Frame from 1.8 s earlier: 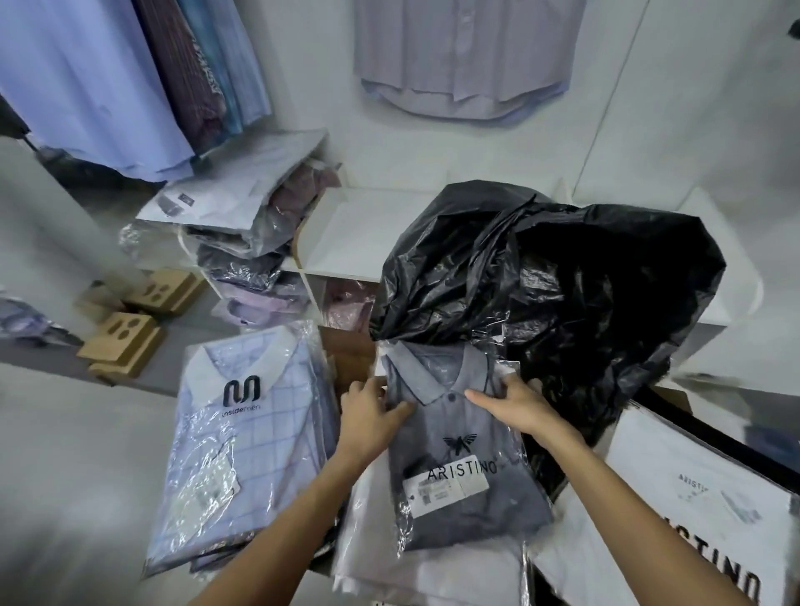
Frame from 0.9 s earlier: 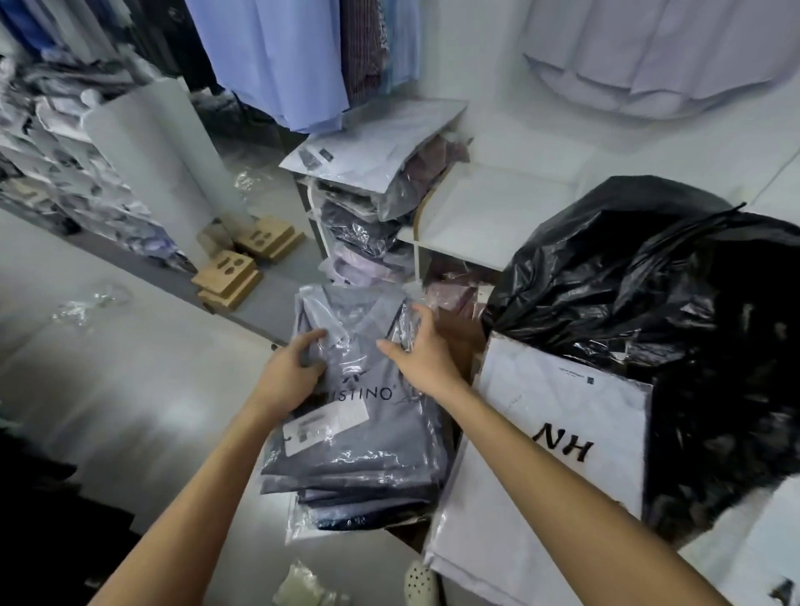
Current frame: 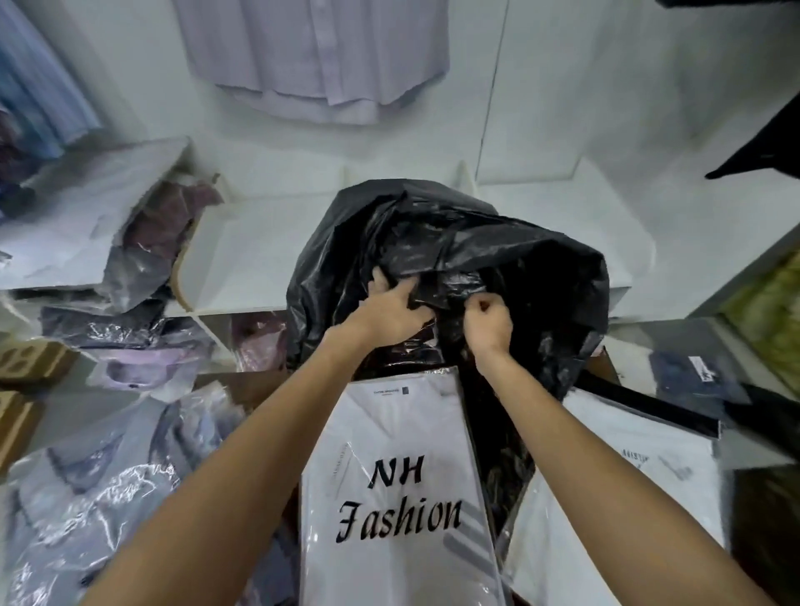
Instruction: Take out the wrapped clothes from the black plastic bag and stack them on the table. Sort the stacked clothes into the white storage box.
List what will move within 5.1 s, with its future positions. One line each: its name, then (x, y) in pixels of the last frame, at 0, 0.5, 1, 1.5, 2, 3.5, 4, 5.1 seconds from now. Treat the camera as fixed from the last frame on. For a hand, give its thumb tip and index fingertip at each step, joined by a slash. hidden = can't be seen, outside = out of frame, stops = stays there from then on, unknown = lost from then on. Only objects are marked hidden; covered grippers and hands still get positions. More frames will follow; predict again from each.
dark navy shirt in clear wrap: (448, 294) (435, 302) (448, 400) (448, 439) (409, 507) (144, 566) (152, 579) (141, 476)
black plastic bag: (450, 281) (438, 290) (434, 296) (448, 320) (448, 320) (448, 320) (448, 320) (431, 309)
left hand: (427, 303)/(418, 265) (385, 250)/(389, 236) (408, 293)/(388, 261) (385, 333)/(438, 382) (368, 471)/(377, 456) outside (83, 511)/outside (339, 331)/(305, 284)
right hand: (462, 298)/(462, 304) (458, 313)/(458, 327) (540, 393)/(538, 408) (342, 572)/(381, 601) (422, 484)/(418, 462) (147, 574)/(218, 450) (213, 491)/(253, 415) (555, 321)/(555, 285)

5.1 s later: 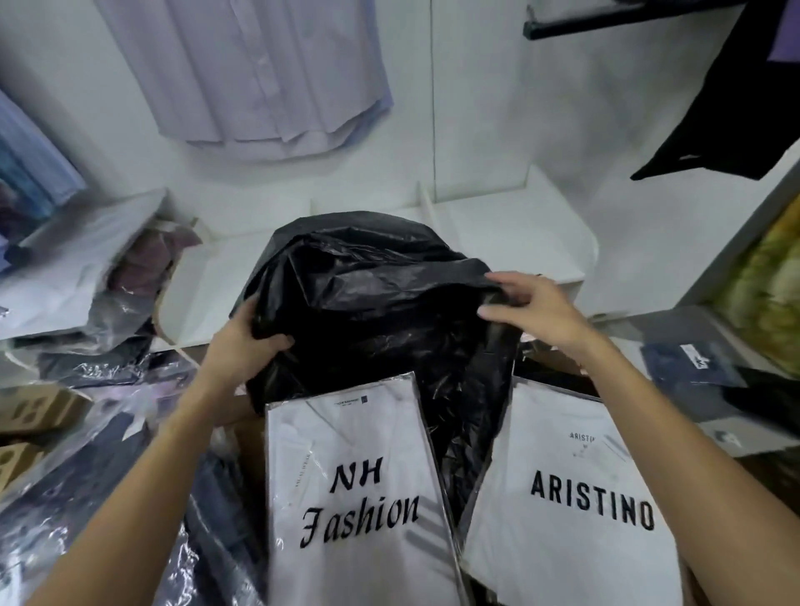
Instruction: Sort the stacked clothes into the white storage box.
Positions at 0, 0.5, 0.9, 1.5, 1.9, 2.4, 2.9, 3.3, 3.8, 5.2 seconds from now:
stack of wrapped white Aristino shirts: (588, 500) (588, 513) (589, 510) (603, 521) (631, 465) (613, 384) (530, 193) (506, 227) stops
stack of wrapped white NH Fashion shirts: (360, 506) (360, 506) (360, 506) (360, 506) (360, 506) (360, 506) (360, 506) (360, 506) (360, 506) (408, 518)
left hand: (292, 345)/(263, 307) (575, 447)/(538, 403) (585, 458)/(536, 392) (598, 455)/(573, 458) (585, 481)/(578, 435) (589, 400)/(554, 356) (515, 181)/(453, 164) (492, 225)/(453, 219) (532, 229)/(526, 207) (368, 445)/(341, 474)
right hand: (484, 316)/(483, 284) (613, 424)/(645, 416) (628, 479)/(632, 480) (634, 482)/(636, 470) (670, 521)/(678, 466) (642, 415)/(655, 383) (547, 177)/(569, 161) (523, 213)/(531, 199) (530, 245)/(525, 238) (415, 456)/(434, 447)

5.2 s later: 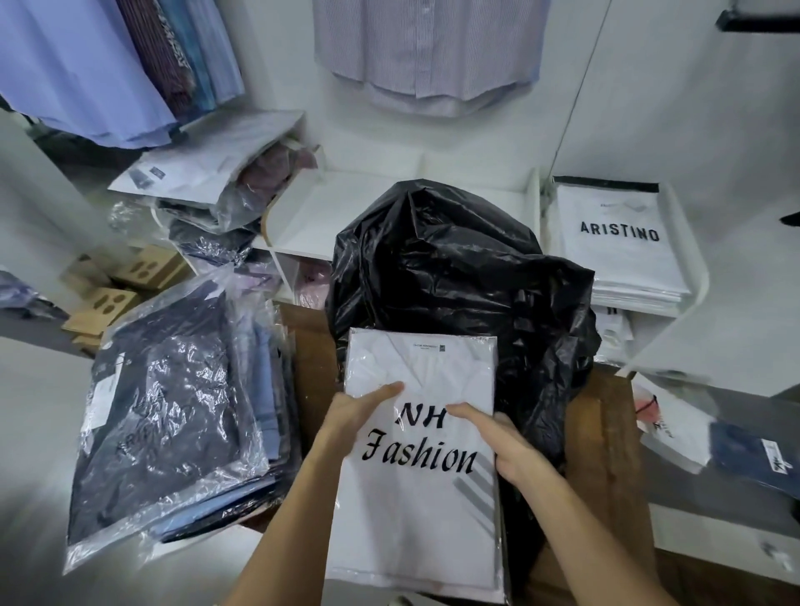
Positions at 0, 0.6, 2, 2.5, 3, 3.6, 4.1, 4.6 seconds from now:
dark navy shirt in clear wrap: (162, 412) (162, 412) (162, 412) (162, 412) (162, 412) (162, 412) (202, 415) (226, 415)
stack of wrapped white NH Fashion shirts: (419, 456) (471, 382) (481, 130) (470, 214) stops
stack of wrapped blue and dark shirts: (219, 444) (219, 444) (219, 444) (219, 444) (219, 444) (219, 444) (228, 435) (257, 441)
black plastic bag: (462, 294) (462, 294) (462, 294) (462, 294) (468, 374) (472, 366) stops
left hand: (407, 380)/(372, 401) (448, 369)/(385, 309) (479, 127)/(432, 79) (460, 215)/(438, 186) (451, 249)/(448, 221) (219, 313)/(219, 283) (139, 348)/(136, 362) (137, 346)/(176, 358)
right hand: (443, 409)/(461, 413) (526, 390)/(525, 336) (506, 120)/(559, 97) (487, 213)/(508, 200) (464, 276)/(463, 262) (298, 278)/(297, 275) (168, 352)/(264, 320) (206, 349)/(254, 347)

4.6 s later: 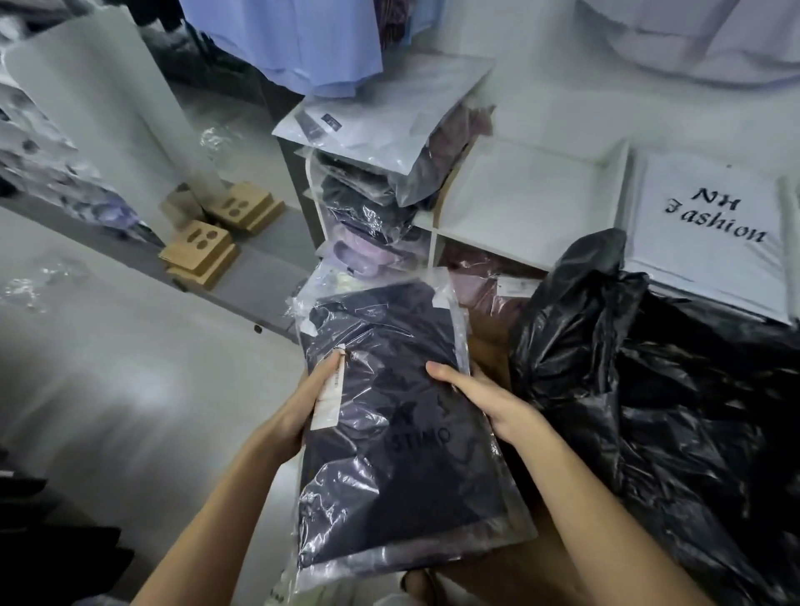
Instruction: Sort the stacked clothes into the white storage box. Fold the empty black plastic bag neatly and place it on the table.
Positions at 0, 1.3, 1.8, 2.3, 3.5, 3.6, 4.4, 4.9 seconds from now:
dark navy shirt in clear wrap: (394, 425) (401, 420) (427, 400) (456, 376) (551, 142) (554, 141) (632, 142) (632, 142)
stack of wrapped blue and dark shirts: (398, 444) (403, 440) (424, 409) (446, 376) (514, 201) (515, 198) (536, 187) (536, 187)
black plastic bag: (669, 419) (669, 419) (669, 419) (669, 419) hidden hidden (654, 450) (654, 423)
left hand: (346, 353)/(363, 361) (351, 366)/(375, 373) unknown
right hand: (421, 369)/(436, 357) (444, 391)/(436, 394) unknown

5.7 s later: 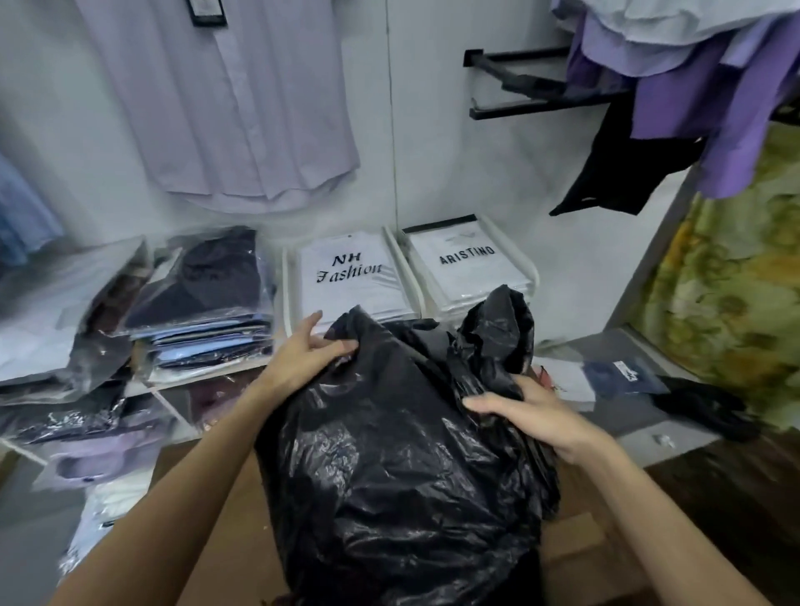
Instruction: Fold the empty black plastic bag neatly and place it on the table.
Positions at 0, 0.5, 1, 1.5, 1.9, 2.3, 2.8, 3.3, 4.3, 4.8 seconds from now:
black plastic bag: (406, 456) (364, 486) (350, 496) (318, 468) (224, 448) (223, 428) (210, 376) (257, 344) (253, 287) (284, 295)
left hand: (354, 364)/(343, 333) (269, 419)/(258, 446) (273, 417)/(280, 436) (159, 385)/(141, 399) (34, 273)/(27, 275) (24, 217)/(3, 236) outside (88, 9)/(130, 29) (156, 158)/(167, 248) (139, 227)/(133, 207)
right hand: (474, 391)/(478, 383) (508, 385)/(512, 365) (411, 386)/(399, 381) (545, 326)/(532, 332) (495, 375)/(486, 382) (462, 407)/(467, 400) unknown

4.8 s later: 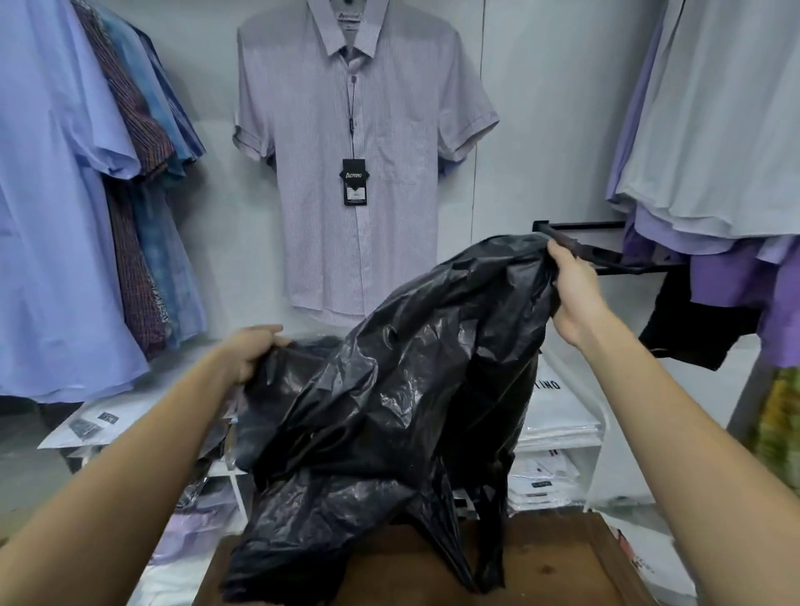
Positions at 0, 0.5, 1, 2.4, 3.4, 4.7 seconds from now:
black plastic bag: (400, 406) (329, 379) (367, 425) (387, 411) (379, 408) (398, 401)
left hand: (285, 336)/(284, 322) (235, 159)/(238, 152) (428, 219)/(421, 210) (256, 272)/(251, 283) (248, 243)/(228, 225) (455, 240)/(432, 218)
right hand: (548, 248)/(534, 254) (557, 362)/(548, 350) (429, 231)/(417, 232) (597, 378)/(580, 379) (604, 433)/(587, 434) (580, 343)/(557, 347)

